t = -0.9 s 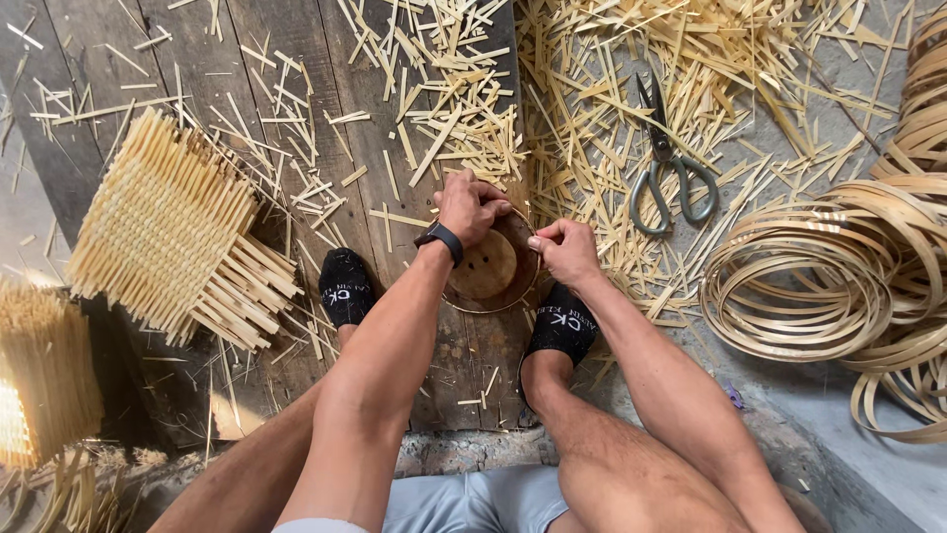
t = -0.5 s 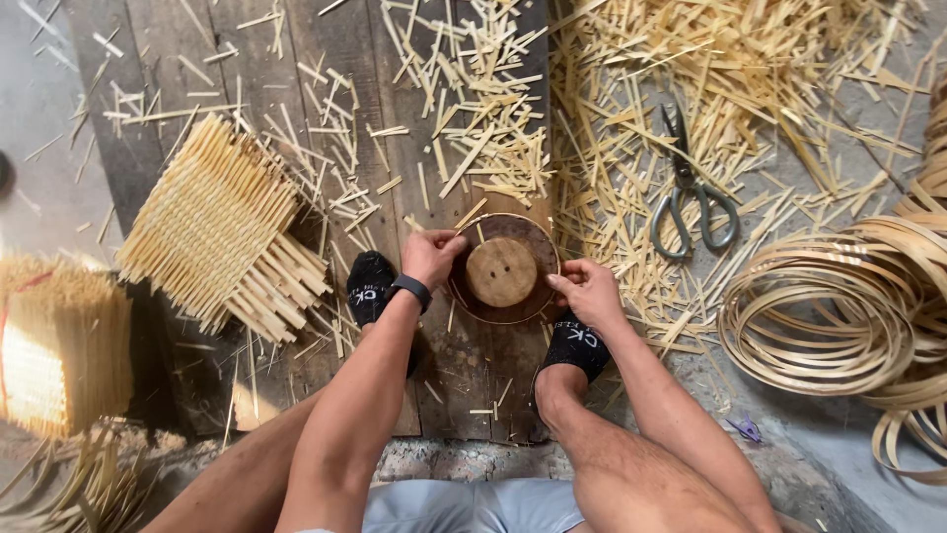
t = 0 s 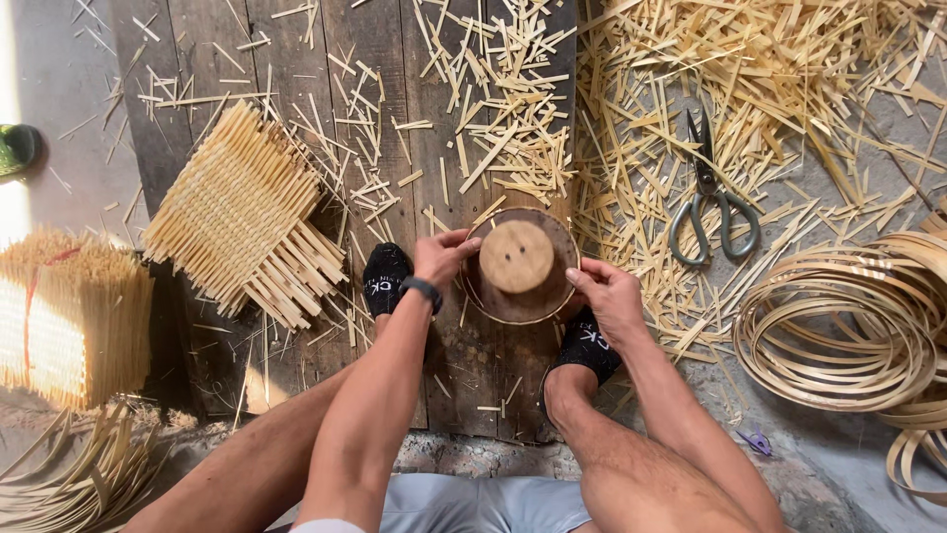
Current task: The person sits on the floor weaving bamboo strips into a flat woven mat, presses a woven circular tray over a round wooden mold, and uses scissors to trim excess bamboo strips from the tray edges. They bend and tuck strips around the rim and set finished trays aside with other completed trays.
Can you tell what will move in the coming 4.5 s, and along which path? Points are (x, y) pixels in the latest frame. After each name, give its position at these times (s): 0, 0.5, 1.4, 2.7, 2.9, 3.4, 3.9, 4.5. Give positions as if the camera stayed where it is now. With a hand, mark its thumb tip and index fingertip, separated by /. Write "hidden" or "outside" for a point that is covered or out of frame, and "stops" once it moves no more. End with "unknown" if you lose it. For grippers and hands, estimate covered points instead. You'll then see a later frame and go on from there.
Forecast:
round wooden mold: (519, 264) (521, 255) (542, 226) (561, 254) (510, 218) (505, 213) (502, 210) hidden
flat woven bamboo mat: (237, 210) (237, 210) (237, 210) (237, 210) (237, 210) (229, 202) (181, 163) (502, 216)
left hand: (482, 241)/(474, 236) (495, 272)/(499, 278) (513, 226)/(512, 201) (521, 222)/(526, 226) (459, 207)/(453, 184) (320, 204)/(311, 193) (186, 144)/(189, 155) (525, 285)/(532, 229)
right hand: (567, 275)/(568, 266) (558, 285)/(557, 290) (531, 249)/(568, 225) (601, 252)/(566, 236) (558, 231)/(544, 225) (548, 246)/(542, 254) (571, 245)/(558, 247) (566, 229)/(571, 222)

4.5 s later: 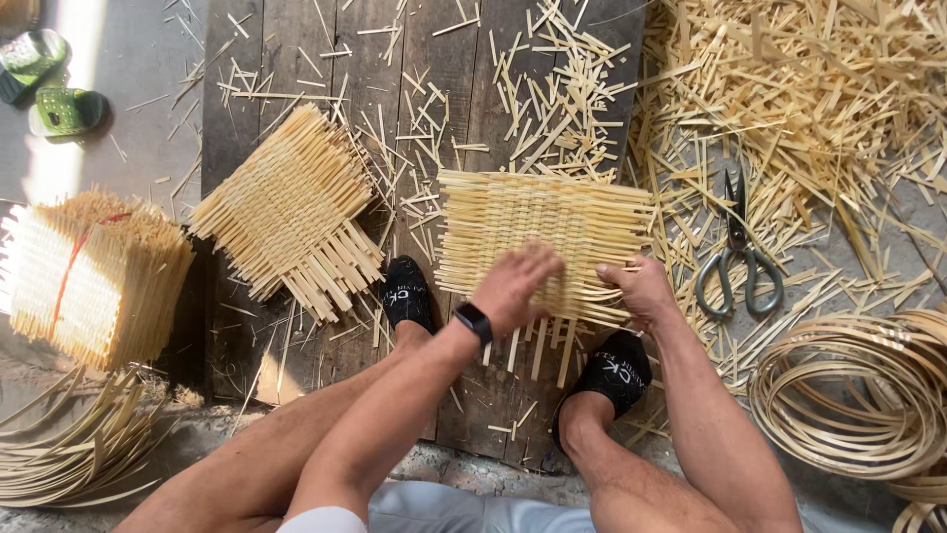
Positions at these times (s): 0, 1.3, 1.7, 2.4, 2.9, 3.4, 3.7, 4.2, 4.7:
curved bamboo rim strip: hidden hidden (805, 447) (602, 404) (594, 336) (530, 479) (548, 485) (556, 366) (547, 396)
left hand: (554, 317)/(569, 265) (529, 327)/(546, 260) (559, 318)/(558, 271) (542, 236)/(561, 262) (486, 174)/(486, 212) (542, 237)/(559, 304) (544, 245)/(535, 321) (478, 216)/(496, 244) (509, 228)/(488, 263)
right hand: (598, 271)/(602, 265) (884, 471)/(925, 492) (915, 435)/(914, 440) (733, 270)/(700, 305) (648, 301)/(663, 258) (535, 357)/(547, 329) (553, 342)/(570, 347) (689, 268)/(646, 253) (639, 259)/(619, 282)

